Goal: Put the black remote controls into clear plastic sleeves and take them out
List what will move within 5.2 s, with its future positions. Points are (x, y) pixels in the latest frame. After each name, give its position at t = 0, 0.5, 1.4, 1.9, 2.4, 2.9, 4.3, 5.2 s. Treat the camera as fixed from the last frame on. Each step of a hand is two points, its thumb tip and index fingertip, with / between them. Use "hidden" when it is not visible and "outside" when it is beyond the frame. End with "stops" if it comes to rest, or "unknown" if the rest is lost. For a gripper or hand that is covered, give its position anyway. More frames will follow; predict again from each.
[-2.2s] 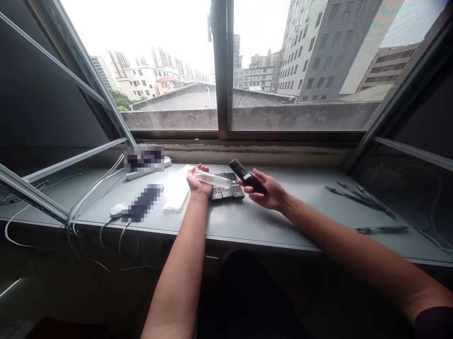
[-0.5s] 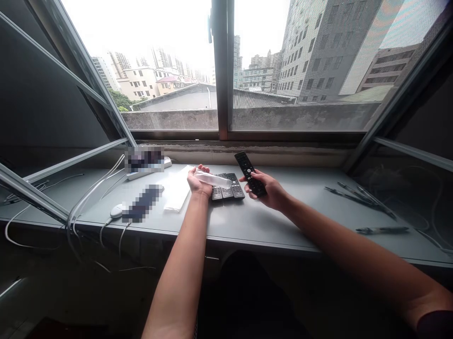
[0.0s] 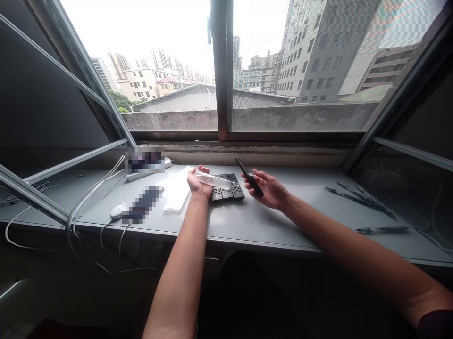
black remote control: (249, 177) (251, 176) (249, 186) (246, 174) (239, 185) (239, 190) (239, 180) (229, 179)
clear plastic sleeve: (212, 179) (212, 180) (211, 180) (209, 177) (202, 179) (201, 180) (210, 162) (214, 162)
left hand: (195, 168)/(199, 167) (195, 169)/(199, 167) (195, 169)/(199, 167) (192, 168)/(193, 168) (182, 172)/(185, 171) (181, 174)/(184, 171) (221, 162)/(224, 159) (224, 162)/(224, 161)
right hand: (253, 171)/(248, 173) (253, 172)/(245, 174) (243, 190)/(244, 183) (248, 176)/(244, 171) (242, 184)/(237, 179) (242, 186)/(236, 184) (243, 181)/(240, 173) (235, 191)/(237, 195)

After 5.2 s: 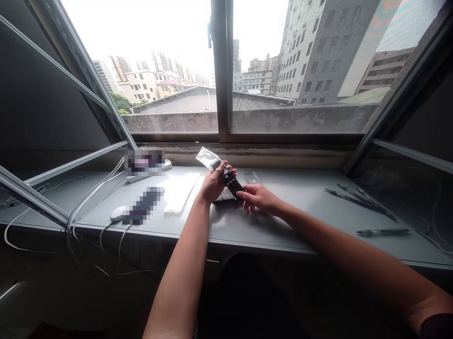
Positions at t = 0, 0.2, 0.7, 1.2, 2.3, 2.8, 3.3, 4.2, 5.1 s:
black remote control: (229, 181) (230, 178) (222, 185) (224, 182) (226, 180) (221, 187) (223, 186) (221, 177) (228, 176)
clear plastic sleeve: (214, 164) (214, 158) (203, 169) (208, 165) (222, 175) (220, 184) (224, 186) (224, 180) (230, 177)
left hand: (224, 164)/(225, 163) (229, 168)/(231, 167) (202, 160)/(207, 156) (219, 164)/(218, 158) (226, 166)/(227, 162) (212, 164)/(210, 161) (212, 164)/(210, 162) (213, 165)/(214, 158) (226, 165)/(229, 160)
right hand: (236, 193)/(238, 197) (237, 190)/(236, 192) (233, 198)/(239, 204) (232, 195)/(233, 198) (234, 193)/(233, 192) (230, 205)/(232, 203) (235, 198)/(235, 201) (237, 202)/(234, 199) (235, 201)/(232, 209)

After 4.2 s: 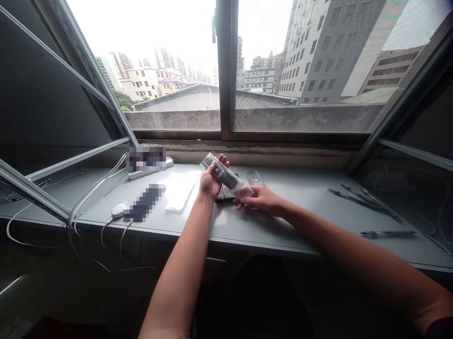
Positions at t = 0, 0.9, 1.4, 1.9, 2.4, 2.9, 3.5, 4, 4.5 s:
black remote control: (224, 175) (231, 174) (237, 183) (243, 180) (243, 178) (236, 172) (246, 183) stops
clear plastic sleeve: (226, 178) (232, 175) (239, 183) (244, 179) (244, 178) (237, 171) (246, 182) stops
left hand: (215, 162)/(217, 155) (229, 162)/(232, 158) (239, 166)/(236, 177) (248, 174)/(254, 179) (246, 176)/(252, 176) (241, 169)/(240, 166) (228, 166)/(226, 163) (228, 167)/(226, 164) (235, 176)/(235, 178)
right hand: (239, 201)/(237, 198) (238, 199)/(234, 208) (239, 209)/(231, 214) (244, 198)/(241, 201) (250, 180)/(248, 183) (242, 187)/(249, 167) (247, 187)/(246, 183) (247, 189)/(247, 185) (244, 200)/(241, 185)

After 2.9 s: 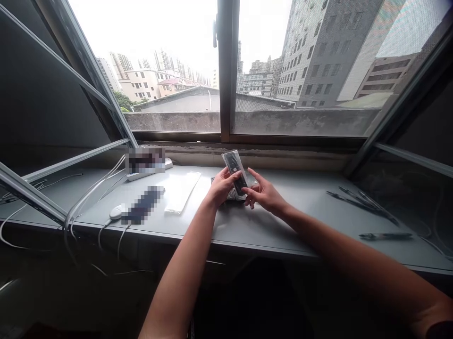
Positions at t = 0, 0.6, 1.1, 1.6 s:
black remote control: (236, 174) (246, 185) stops
clear plastic sleeve: (236, 173) (246, 184) stops
left hand: (241, 171)/(240, 168) (228, 168)/(226, 165) (228, 169)/(226, 166) (234, 178)/(235, 180)
right hand: (242, 189)/(249, 169) (246, 189)/(246, 185) (247, 192)/(247, 187) (244, 202)/(241, 187)

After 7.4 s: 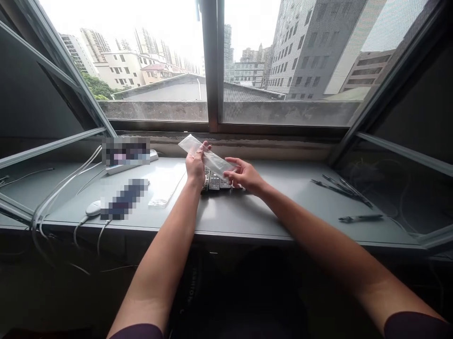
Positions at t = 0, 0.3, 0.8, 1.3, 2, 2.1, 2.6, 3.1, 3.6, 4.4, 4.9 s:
black remote control: (225, 183) (225, 183) (225, 183) (225, 183) (225, 183) (225, 183) (225, 183) (225, 183) (225, 183) (225, 183) (231, 172)
left hand: (204, 145)/(205, 143) (218, 151)/(219, 152) (210, 150)/(210, 155) (204, 148)/(214, 152) (189, 153)/(197, 151) (186, 154)/(195, 151) (180, 158)/(189, 153) (191, 146)/(200, 149) (203, 150)/(202, 150) (192, 153)/(193, 152) (193, 153)/(194, 152)
right hand: (224, 174)/(225, 161) (231, 165)/(234, 157) (235, 166)/(226, 162) (225, 176)/(221, 163) (225, 183)/(219, 159) (225, 182)/(219, 163) (227, 181)/(220, 162) (231, 170)/(224, 157) (229, 172)/(222, 162) (224, 191)/(221, 172) (227, 174)/(221, 166)

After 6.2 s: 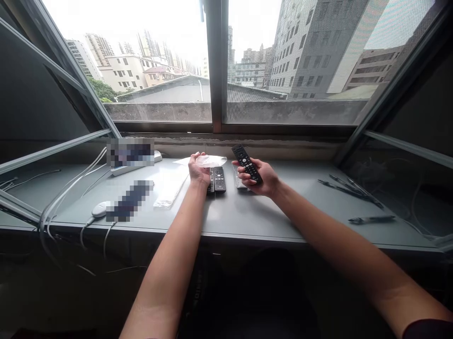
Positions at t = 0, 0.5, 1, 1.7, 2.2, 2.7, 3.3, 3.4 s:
black remote control: (247, 165) (245, 163) (243, 165) (242, 163) (242, 168) (239, 174) (244, 164) (244, 164)
right hand: (248, 159)/(239, 160) (248, 158)/(238, 160) (247, 160)/(236, 161) (244, 160)/(237, 161) (235, 170)/(236, 161) (232, 178)/(231, 167) (248, 158)/(238, 160) (247, 158)/(237, 160)

